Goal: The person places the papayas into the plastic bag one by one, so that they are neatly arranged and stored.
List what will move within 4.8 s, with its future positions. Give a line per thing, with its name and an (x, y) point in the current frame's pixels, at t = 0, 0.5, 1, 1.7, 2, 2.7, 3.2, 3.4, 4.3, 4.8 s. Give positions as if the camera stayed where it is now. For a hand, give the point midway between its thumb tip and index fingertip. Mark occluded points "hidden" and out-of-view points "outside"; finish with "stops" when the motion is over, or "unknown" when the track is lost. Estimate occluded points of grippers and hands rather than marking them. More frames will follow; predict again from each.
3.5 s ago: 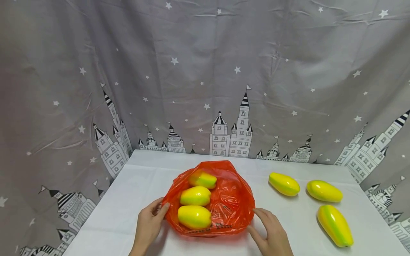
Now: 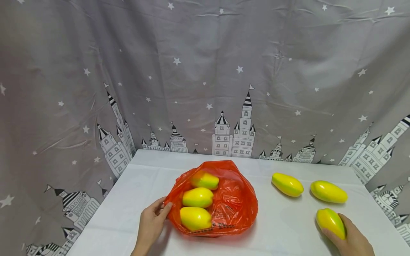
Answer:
yellow-green papaya: (334, 225) (320, 218) (294, 207) (239, 188) (226, 185) stops
right hand: (320, 221) (309, 214) (284, 203) (230, 186) (217, 183) (218, 182) (217, 185) stops

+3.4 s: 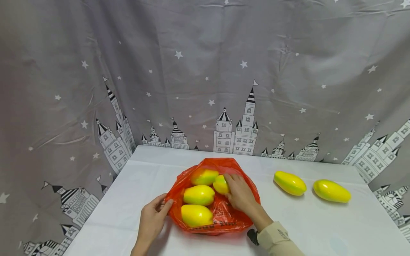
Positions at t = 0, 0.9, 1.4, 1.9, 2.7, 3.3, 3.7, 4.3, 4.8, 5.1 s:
right hand: (217, 183) (218, 182) (217, 183) (223, 191) (257, 190) (274, 181) (275, 180) (279, 182) stops

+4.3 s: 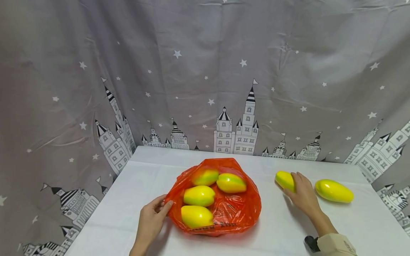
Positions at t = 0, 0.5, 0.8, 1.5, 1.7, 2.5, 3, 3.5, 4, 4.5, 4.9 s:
yellow-green papaya: (290, 183) (290, 184) (290, 184) (287, 186) (286, 186) (270, 190) (256, 192) (230, 196) (226, 197) (230, 197) (231, 198)
right hand: (280, 181) (282, 182) (282, 183) (280, 184) (280, 184) (261, 188) (248, 192) (223, 196) (219, 196) (223, 195) (224, 196)

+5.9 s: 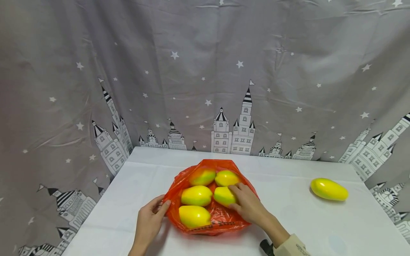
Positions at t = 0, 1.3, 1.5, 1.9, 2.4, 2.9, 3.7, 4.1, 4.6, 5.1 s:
right hand: (220, 195) (222, 194) (223, 195) (227, 196) (238, 201) (259, 205) (285, 207) (296, 204) (310, 195) (312, 189)

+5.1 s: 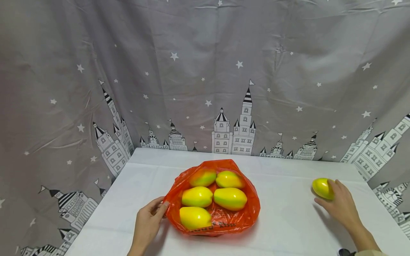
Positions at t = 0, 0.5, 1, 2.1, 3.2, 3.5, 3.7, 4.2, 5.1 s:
yellow-green papaya: (329, 190) (329, 188) (329, 189) (328, 193) (311, 197) (303, 197) (297, 199) (284, 200) (240, 198)
right hand: (313, 189) (316, 186) (320, 188) (317, 190) (302, 195) (294, 196) (288, 197) (273, 198) (230, 198)

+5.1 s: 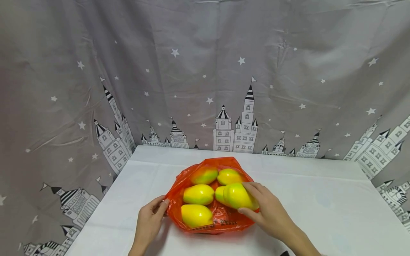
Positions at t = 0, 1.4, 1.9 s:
yellow-green papaya: (242, 197) (231, 218) (232, 218)
right hand: (231, 197) (218, 216) (219, 216)

